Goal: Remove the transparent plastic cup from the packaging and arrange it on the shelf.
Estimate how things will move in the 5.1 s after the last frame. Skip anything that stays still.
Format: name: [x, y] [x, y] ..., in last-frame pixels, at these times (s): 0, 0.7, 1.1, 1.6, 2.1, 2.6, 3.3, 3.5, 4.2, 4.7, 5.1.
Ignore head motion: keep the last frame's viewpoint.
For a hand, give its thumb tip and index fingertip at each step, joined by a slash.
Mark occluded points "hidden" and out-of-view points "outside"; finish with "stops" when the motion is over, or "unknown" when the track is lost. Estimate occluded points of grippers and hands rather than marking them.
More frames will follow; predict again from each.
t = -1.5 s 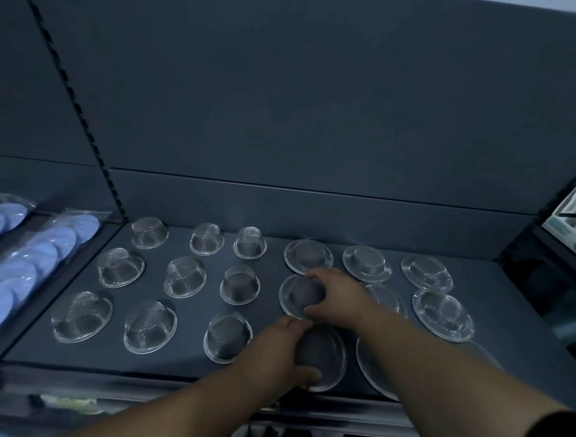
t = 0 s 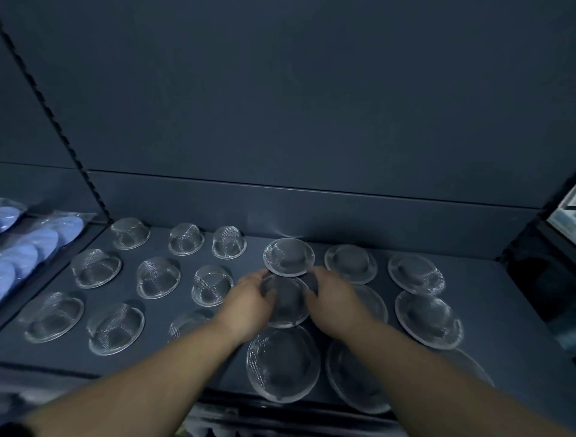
clear plastic dish: [284, 363] [282, 361] [286, 364] [282, 364] [268, 358] stops
transparent plastic cup: [116, 328] [116, 328] [116, 328] [116, 328] [118, 333] [120, 338] [118, 346] stops
transparent plastic cup: [190, 328] [190, 328] [190, 328] [190, 328] [190, 328] [181, 345] [178, 352] stops
transparent plastic cup: [212, 285] [212, 285] [212, 285] [212, 285] [212, 285] [212, 285] [203, 286] [206, 286] [200, 286] stops
transparent plastic cup: [52, 317] [52, 317] [52, 317] [52, 317] [52, 317] [52, 317] [52, 317] [52, 317] [56, 320] [58, 322] [55, 336]
left hand: [273, 292]/[271, 272] [269, 378]/[282, 328] [295, 371]/[300, 320] [288, 375]/[291, 320] [134, 322]/[129, 280] [121, 348]/[140, 301] [153, 281]/[159, 243] [159, 287]/[169, 252] [102, 278]/[103, 245] [64, 321]/[76, 283] [65, 336]/[80, 295]
right hand: [306, 285]/[307, 264] [283, 368]/[288, 331] [337, 378]/[354, 336] [325, 371]/[340, 323] [194, 355]/[208, 306] [167, 357]/[180, 312] [193, 294]/[205, 260] [206, 292]/[203, 262] [149, 296]/[158, 260] [78, 354]/[100, 303] [81, 354]/[106, 302]

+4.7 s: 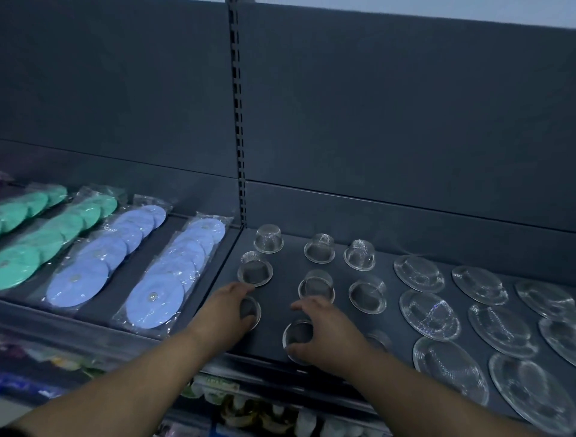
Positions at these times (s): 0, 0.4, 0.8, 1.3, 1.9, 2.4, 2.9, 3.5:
transparent plastic cup: [376, 344] [376, 344] [376, 344] [376, 344] [376, 344] [376, 344] [376, 344] [374, 356]
transparent plastic cup: [243, 314] [247, 327] [242, 326] stops
transparent plastic cup: [255, 268] [255, 268] [257, 270] [258, 281] stops
left hand: [257, 313]/[255, 281] [262, 327]/[262, 292] [260, 274]/[257, 242] [261, 285]/[262, 255] [275, 241]/[278, 218] [276, 244]/[280, 226] [317, 290]/[325, 264] [341, 342]/[328, 308]
right hand: [285, 345]/[287, 301] [284, 345]/[289, 300] [309, 291]/[315, 261] [306, 290]/[308, 262] [322, 252]/[321, 233] [328, 245]/[330, 226] [361, 300]/[365, 271] [349, 339]/[354, 305]

